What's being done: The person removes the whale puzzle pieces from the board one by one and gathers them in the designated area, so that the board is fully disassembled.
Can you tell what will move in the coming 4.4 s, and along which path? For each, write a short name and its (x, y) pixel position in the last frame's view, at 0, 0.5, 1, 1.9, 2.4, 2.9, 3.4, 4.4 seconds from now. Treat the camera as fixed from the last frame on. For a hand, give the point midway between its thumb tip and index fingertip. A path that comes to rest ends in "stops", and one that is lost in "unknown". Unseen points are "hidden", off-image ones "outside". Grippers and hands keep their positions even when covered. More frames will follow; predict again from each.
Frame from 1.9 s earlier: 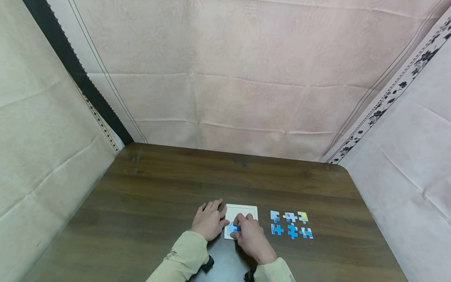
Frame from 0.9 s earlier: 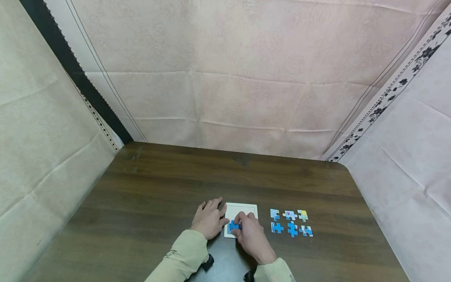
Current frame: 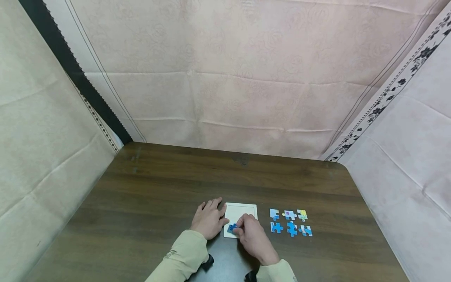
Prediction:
blue corner puzzle piece: (233, 228) (234, 229) (237, 230) (243, 232) (266, 229) (276, 234) (280, 238) (279, 245)
right hand: (235, 229) (236, 230) (240, 231) (247, 233) (268, 232) (278, 234) (282, 237) (282, 243)

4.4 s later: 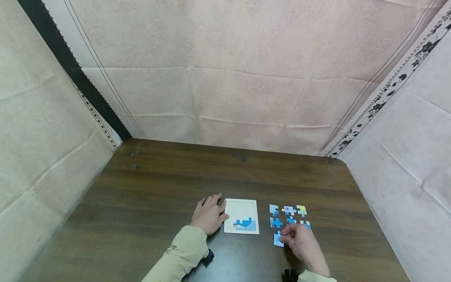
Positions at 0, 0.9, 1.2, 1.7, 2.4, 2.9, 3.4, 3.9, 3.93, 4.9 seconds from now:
right hand: (281, 238) (279, 238) (279, 238) (274, 229) (245, 225) (236, 219) (233, 220) (234, 224) stops

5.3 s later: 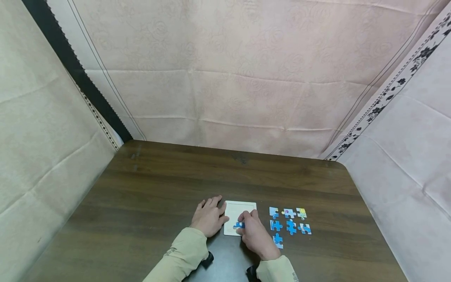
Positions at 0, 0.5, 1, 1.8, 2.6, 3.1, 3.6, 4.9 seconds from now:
blue and white edge puzzle piece: (239, 226) (239, 226) (239, 226) (240, 226) (238, 226) (237, 226) (241, 227) (289, 235)
right hand: (237, 228) (237, 228) (236, 227) (237, 227) (238, 227) (237, 225) (242, 225) (292, 233)

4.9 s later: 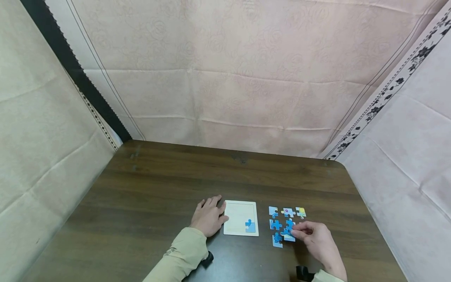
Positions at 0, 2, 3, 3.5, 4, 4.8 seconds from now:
blue and white edge puzzle piece: (288, 234) (295, 243) stops
right hand: (291, 232) (297, 240) (298, 232) (283, 223) (264, 221) (247, 225)

